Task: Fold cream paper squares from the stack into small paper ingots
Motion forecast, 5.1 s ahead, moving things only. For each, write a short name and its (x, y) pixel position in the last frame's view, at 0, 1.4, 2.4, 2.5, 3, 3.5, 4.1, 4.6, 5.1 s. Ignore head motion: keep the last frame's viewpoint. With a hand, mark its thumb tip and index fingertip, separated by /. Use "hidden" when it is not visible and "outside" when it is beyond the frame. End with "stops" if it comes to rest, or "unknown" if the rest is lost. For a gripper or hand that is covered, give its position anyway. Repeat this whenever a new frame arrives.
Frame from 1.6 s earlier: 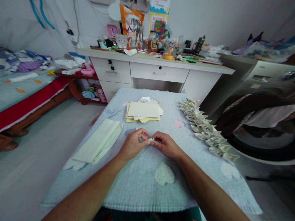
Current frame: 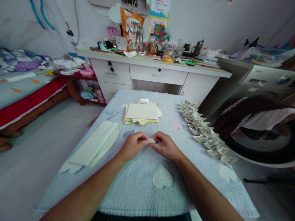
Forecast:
small folded cream paper ingot: (151, 141) (149, 140) (148, 137) (146, 135) (152, 137) (150, 141) (148, 144) (148, 143) (150, 142)
left hand: (148, 141)/(149, 142) (148, 143)/(148, 143) (145, 139)/(146, 136) (144, 139)/(146, 132) (146, 144)/(152, 135) (148, 141)/(151, 141) (147, 144)/(148, 146) (142, 142)/(142, 144) (144, 139)/(144, 141)
right hand: (151, 145)/(152, 143) (150, 142)/(153, 146) (151, 140)/(155, 136) (150, 141)/(153, 140) (151, 141)/(154, 138) (151, 143)/(150, 142) (151, 143)/(149, 145) (158, 143)/(156, 143) (155, 143)/(150, 142)

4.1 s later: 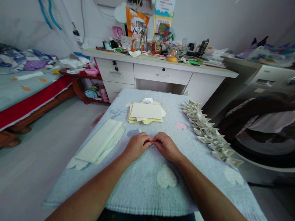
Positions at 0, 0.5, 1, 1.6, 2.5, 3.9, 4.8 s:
small folded cream paper ingot: (152, 144) (152, 142) (154, 141) (157, 139) (155, 140) (153, 144) (155, 137)
left hand: (151, 143)/(152, 145) (146, 141)/(146, 143) (148, 138)/(149, 140) (152, 138)/(149, 137) (153, 140)/(152, 143) (153, 142)/(151, 143) (154, 140)/(157, 137)
right hand: (155, 143)/(153, 144) (162, 142)/(160, 142) (159, 142)/(154, 141) (157, 140)/(156, 140) (155, 143)/(156, 145) (156, 141)/(159, 149) (156, 141)/(157, 133)

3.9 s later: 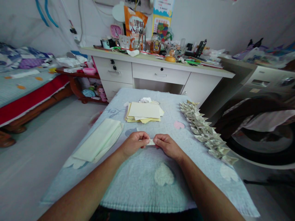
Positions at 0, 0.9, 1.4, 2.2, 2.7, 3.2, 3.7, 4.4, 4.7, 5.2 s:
small folded cream paper ingot: (151, 142) (153, 136) (153, 136) (152, 139) (152, 138) (152, 138) (151, 138) (152, 137) (154, 136) (151, 138)
left hand: (151, 141)/(149, 142) (152, 139)/(155, 136) (152, 140)/(154, 137) (150, 140)/(155, 139) (151, 139)/(156, 140) (152, 138)/(150, 137) (152, 138)/(150, 142) (152, 140)/(150, 143) (151, 135)/(152, 137) (150, 137)/(149, 132)
right hand: (153, 139)/(157, 147) (153, 140)/(155, 132) (153, 141)/(155, 130) (155, 142)/(153, 128) (155, 141)/(155, 129) (154, 141)/(154, 133) (154, 141)/(152, 135) (154, 140)/(153, 137) (155, 139)/(158, 137) (154, 139)/(154, 138)

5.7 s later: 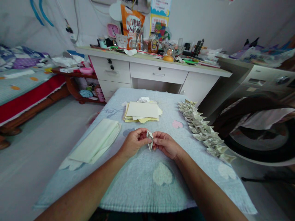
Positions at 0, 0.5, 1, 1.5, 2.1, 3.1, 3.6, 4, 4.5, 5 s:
small folded cream paper ingot: (150, 140) (150, 141) (151, 142) (150, 140) (151, 141) (197, 112) (200, 108) (197, 109) hidden hidden
left hand: (152, 140)/(149, 135) (153, 143)/(151, 135) (154, 144)/(152, 136) (152, 142)/(151, 134) (153, 145)/(152, 136) (149, 136)/(148, 133) (148, 138)/(148, 134) (148, 139)/(149, 135) (149, 139)/(149, 136) (140, 130)/(140, 129)
right hand: (154, 141)/(152, 141) (153, 143)/(151, 143) (155, 144)/(153, 143) (154, 141)/(152, 140) (155, 136)/(152, 133) (201, 109)/(200, 109) (203, 109)/(203, 109) (198, 109)/(199, 108) (193, 104)/(192, 102) (152, 119)/(150, 110)

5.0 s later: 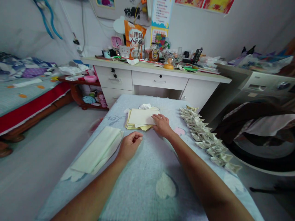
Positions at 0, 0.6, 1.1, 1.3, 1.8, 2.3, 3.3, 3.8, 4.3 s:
cream paper square sheet: hidden hidden (145, 115) (145, 115) (144, 115) (144, 115) (144, 115) (141, 123) (140, 124)
left hand: (142, 139)/(142, 137) (139, 133)/(137, 126) (140, 134)/(137, 124) (140, 134)/(136, 124) (140, 135)/(137, 124) (140, 135)/(139, 126) (142, 134)/(140, 125) (140, 131)/(140, 130) (141, 130)/(140, 131)
right hand: (154, 127)/(151, 117) (142, 127)/(141, 122) (138, 126)/(138, 126) (139, 123)/(139, 125) (142, 123)/(140, 125) (141, 123)/(142, 124) (143, 122)/(142, 123) (144, 125)/(143, 123) (143, 127)/(142, 126)

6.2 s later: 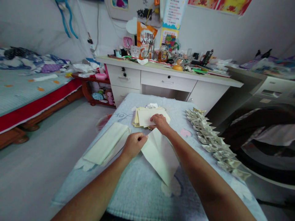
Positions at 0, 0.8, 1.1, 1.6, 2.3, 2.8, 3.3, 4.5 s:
cream paper square sheet: (160, 155) (163, 149) (161, 144) (163, 139) (166, 135) (163, 140) (162, 142) (160, 140)
left hand: (147, 136)/(141, 144) (146, 138)/(151, 136) (147, 136)/(148, 132) (152, 139)/(151, 131) (153, 138)/(153, 137) (154, 147)/(154, 147) (154, 148)/(155, 139) (153, 150)/(160, 152)
right hand: (151, 128)/(151, 121) (167, 127)/(166, 124) (171, 147)/(170, 136) (175, 137)/(175, 132) (176, 138)/(175, 138) (171, 149)/(170, 146) (168, 147)/(168, 150) (164, 151)/(161, 148)

